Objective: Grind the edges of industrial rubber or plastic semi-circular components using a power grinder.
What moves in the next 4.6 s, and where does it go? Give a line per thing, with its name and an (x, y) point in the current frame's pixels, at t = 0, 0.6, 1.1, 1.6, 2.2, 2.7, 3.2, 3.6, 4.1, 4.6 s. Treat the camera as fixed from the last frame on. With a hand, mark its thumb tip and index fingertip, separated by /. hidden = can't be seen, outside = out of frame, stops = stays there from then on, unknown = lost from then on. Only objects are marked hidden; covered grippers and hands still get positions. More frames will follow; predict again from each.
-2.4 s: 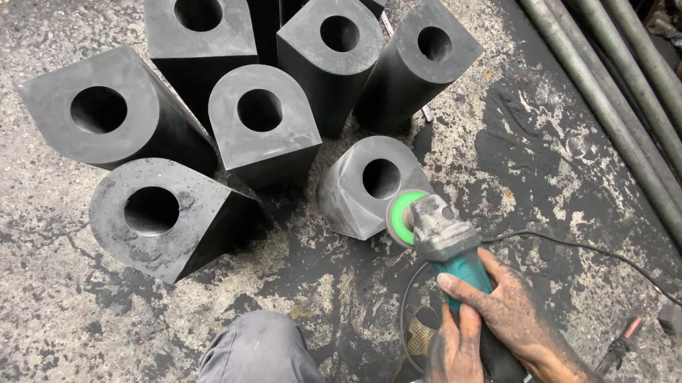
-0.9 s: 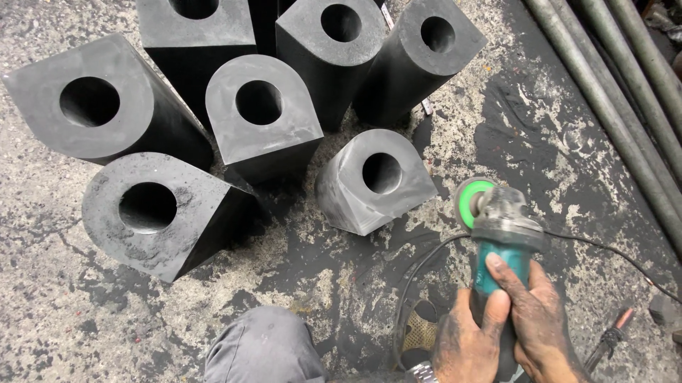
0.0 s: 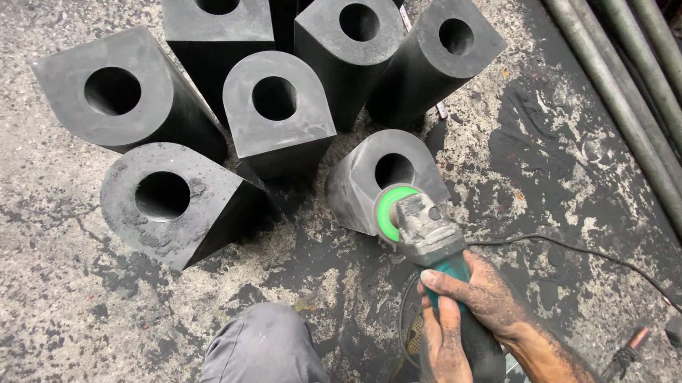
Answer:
teal angle grinder with green disc: (444, 268) (434, 254) (436, 260) (423, 243) (411, 231) (416, 232) (414, 226) (416, 222) (431, 200) (458, 271)
left hand: (445, 292)/(435, 286) (424, 278)/(418, 264) (423, 279)/(418, 267) (414, 264)/(406, 258) (399, 258)/(414, 248) (403, 256)/(415, 248) (404, 248)/(414, 241) (407, 241)/(409, 229) (420, 225)/(431, 219) (448, 295)/(436, 278)
right hand: (436, 273)/(433, 266) (412, 255)/(418, 255) (414, 257)/(417, 252) (400, 242)/(407, 241) (393, 239)/(400, 235) (394, 236)/(401, 232) (398, 227)/(405, 226) (402, 219)/(406, 219) (416, 203)/(418, 206) (439, 267)/(442, 270)

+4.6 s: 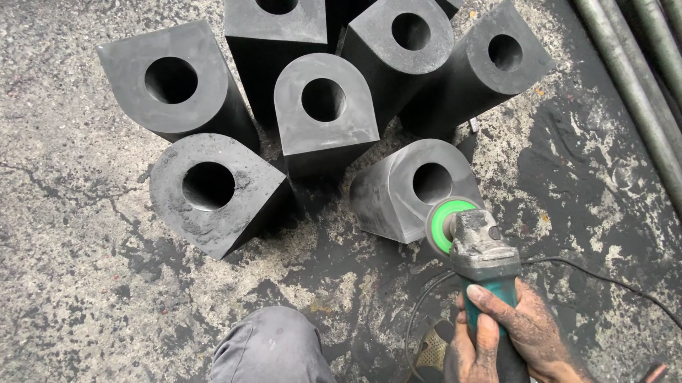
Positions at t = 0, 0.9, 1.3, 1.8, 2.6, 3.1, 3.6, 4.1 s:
teal angle grinder with green disc: (491, 289) (495, 293) (497, 290) (471, 300) (468, 288) (474, 272) (497, 296) (483, 287)
left hand: (482, 313)/(464, 293) (493, 317)/(481, 305) (496, 315)/(479, 303) (462, 328)/(445, 317) (460, 319)/(441, 313) (463, 295)/(452, 278) (498, 323)/(472, 296) (479, 313)/(455, 290)
right hand: (474, 283)/(474, 287) (486, 291)/(480, 291) (486, 284)/(482, 285) (456, 300)/(460, 295) (451, 294)/(458, 288) (457, 276)/(457, 273) (498, 283)/(478, 286) (473, 282)/(461, 285)

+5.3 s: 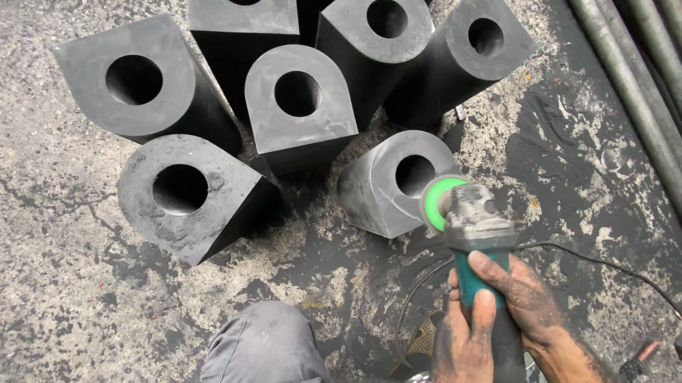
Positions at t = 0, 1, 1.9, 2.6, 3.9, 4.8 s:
teal angle grinder with green disc: (482, 266) (454, 265) (444, 252) (469, 274) (447, 253) (453, 229)
left hand: (489, 295)/(464, 277) (459, 292)/(438, 270) (447, 278)/(436, 263) (467, 303)/(446, 280) (454, 279)/(435, 257) (459, 257)/(447, 238)
right hand: (484, 255)/(468, 262) (446, 262)/(439, 262) (433, 250)/(430, 256) (460, 268)/(449, 275) (444, 248)/(433, 249) (447, 226)/(436, 231)

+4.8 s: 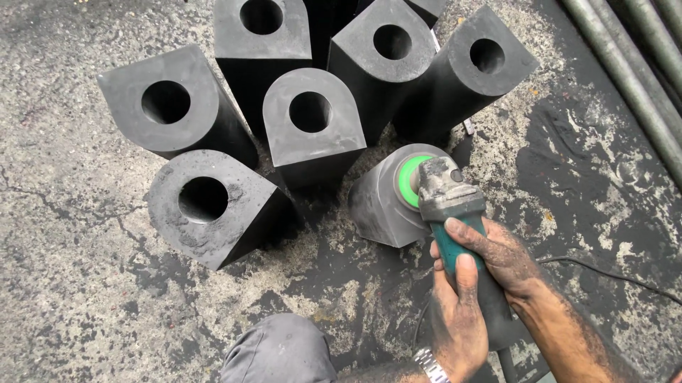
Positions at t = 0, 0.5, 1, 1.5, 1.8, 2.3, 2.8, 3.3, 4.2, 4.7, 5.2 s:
teal angle grinder with green disc: (459, 234) (454, 235) (447, 223) (464, 210) (445, 210) (467, 209) (430, 229) (409, 223) (402, 195) (403, 183) (431, 211)
left hand: (464, 259)/(455, 244) (460, 258)/(445, 247) (450, 245)/(451, 236) (459, 226)/(456, 227) (445, 226)/(448, 226) (455, 221)/(455, 247) (421, 257)/(414, 256) (383, 226)/(384, 242) (383, 207)/(384, 234) (377, 193)/(379, 222) (399, 201)/(392, 229)
right hand: (453, 231)/(443, 238) (449, 233)/(439, 238) (441, 214)/(434, 220) (455, 195)/(445, 211) (440, 195)/(433, 211) (463, 189)/(448, 201) (432, 241)/(416, 220) (410, 225)/(395, 211) (410, 198)/(393, 190) (417, 192)/(399, 182) (443, 210)/(424, 198)

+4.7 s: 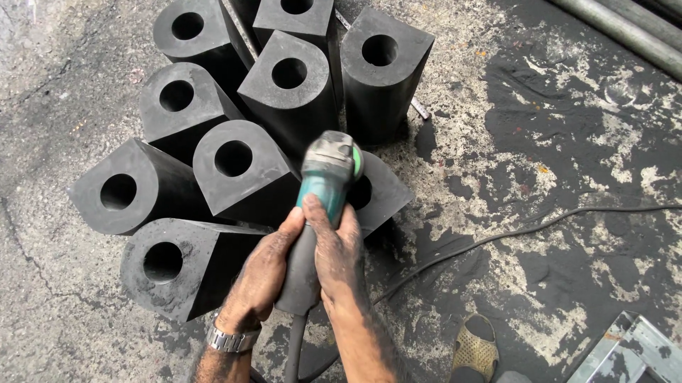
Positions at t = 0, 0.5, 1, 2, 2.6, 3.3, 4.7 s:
teal angle grinder with green disc: (321, 200) (351, 218) (398, 253) (406, 260) (369, 218) (380, 248) (387, 209)
left hand: (292, 218)/(321, 240) (309, 220)/(333, 243) (374, 259)/(385, 279) (390, 276)/(395, 301) (353, 237)/(376, 262) (370, 279)/(385, 262) (407, 236)/(411, 234)
right hand: (317, 207)/(326, 199) (344, 216)/(350, 206) (403, 253)/(392, 246) (411, 246)/(398, 251) (361, 210)/(369, 210) (371, 244)/(386, 241) (363, 235)/(380, 187)

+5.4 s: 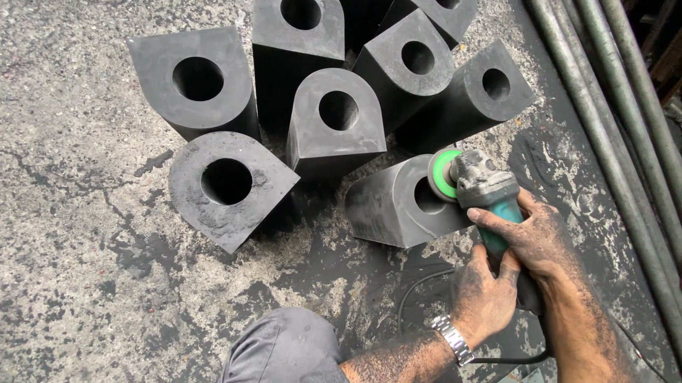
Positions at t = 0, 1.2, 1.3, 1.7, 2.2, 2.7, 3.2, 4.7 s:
teal angle grinder with green disc: (499, 219) (515, 279) (502, 273) (504, 277) (490, 268) (480, 256) (477, 245) (489, 283)
left hand: (518, 251)/(498, 264) (539, 317)/(511, 308) (529, 311)/(504, 304) (523, 315)/(500, 304) (516, 312)/(496, 299) (510, 299)/(488, 290) (506, 291)/(484, 281) (513, 331)/(484, 317)
right hand: (472, 220)/(487, 193) (481, 282)/(499, 251) (469, 276)/(490, 240) (470, 282)/(494, 243) (457, 275)/(478, 232) (449, 266)/(472, 223) (448, 256)/(470, 215) (460, 286)/(487, 246)

